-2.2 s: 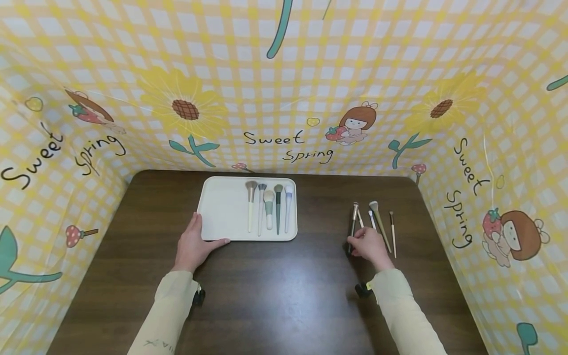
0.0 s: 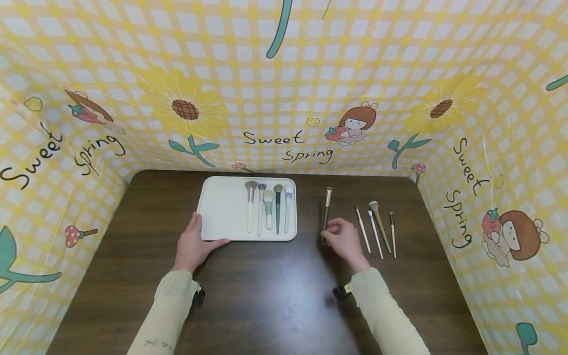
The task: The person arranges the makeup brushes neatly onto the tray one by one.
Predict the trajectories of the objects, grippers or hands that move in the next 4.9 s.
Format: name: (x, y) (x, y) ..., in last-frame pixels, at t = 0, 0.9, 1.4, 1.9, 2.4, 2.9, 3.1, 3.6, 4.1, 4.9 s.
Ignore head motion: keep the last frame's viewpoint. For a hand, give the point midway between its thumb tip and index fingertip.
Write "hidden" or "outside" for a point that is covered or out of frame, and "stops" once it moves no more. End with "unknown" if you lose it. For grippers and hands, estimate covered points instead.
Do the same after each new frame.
black-handled makeup brush: (327, 212) (300, 217) (288, 217) (276, 216) (263, 215) (250, 216) (245, 215) (242, 210) stops
right hand: (314, 228) (291, 235) (278, 232) (268, 232) (255, 231) (242, 230) (237, 228) stops

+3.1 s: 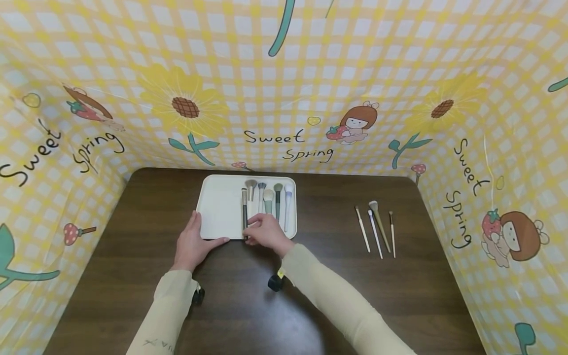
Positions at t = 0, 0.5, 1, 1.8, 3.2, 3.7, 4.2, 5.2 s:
right hand: (237, 227) (232, 221) (233, 223) (233, 225) (235, 213) (250, 201) (275, 197) (332, 201)

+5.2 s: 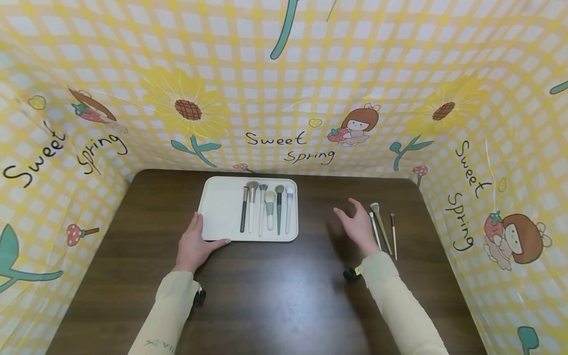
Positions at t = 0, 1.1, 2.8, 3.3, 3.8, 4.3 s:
slim cream makeup brush: (365, 231) (365, 231) (357, 220) (348, 217) (338, 215) (327, 212)
right hand: (333, 202) (357, 233) (348, 232) (336, 231) (328, 230) (317, 229)

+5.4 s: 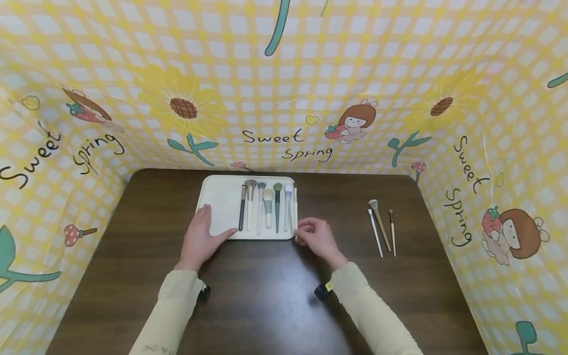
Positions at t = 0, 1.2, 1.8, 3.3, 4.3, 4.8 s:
slim cream makeup brush: (296, 211) (264, 214) (250, 211) (236, 212) (234, 200) (236, 205)
left hand: (214, 217) (256, 216) (245, 210) (228, 211) (226, 201) (227, 205)
right hand: (286, 228) (258, 233) (260, 229) (272, 217) unknown

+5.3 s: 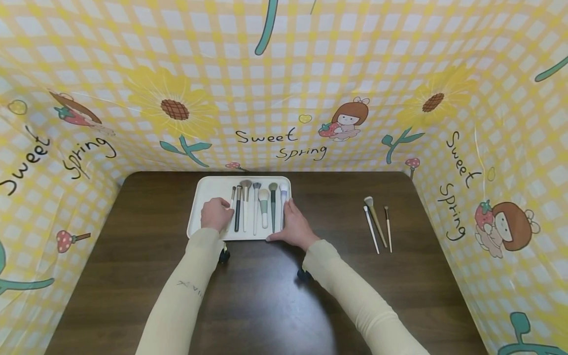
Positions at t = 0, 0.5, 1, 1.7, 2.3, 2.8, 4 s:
left hand: (222, 207) (221, 207) (219, 202) (211, 208) (202, 218) (202, 222) unknown

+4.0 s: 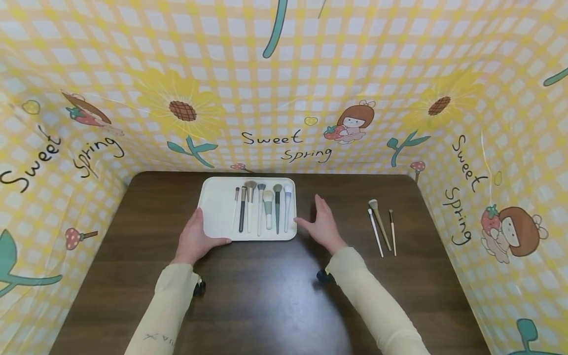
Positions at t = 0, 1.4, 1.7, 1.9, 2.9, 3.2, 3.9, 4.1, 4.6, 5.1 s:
slim white makeup brush: (376, 233) (376, 233) (376, 233) (376, 233) (372, 233) (370, 234) (368, 222) (366, 219) (351, 212) (330, 211)
right hand: (297, 206) (353, 212) (358, 218) (361, 228) (368, 249) (366, 248) (362, 240) (358, 235) (343, 227) (323, 227)

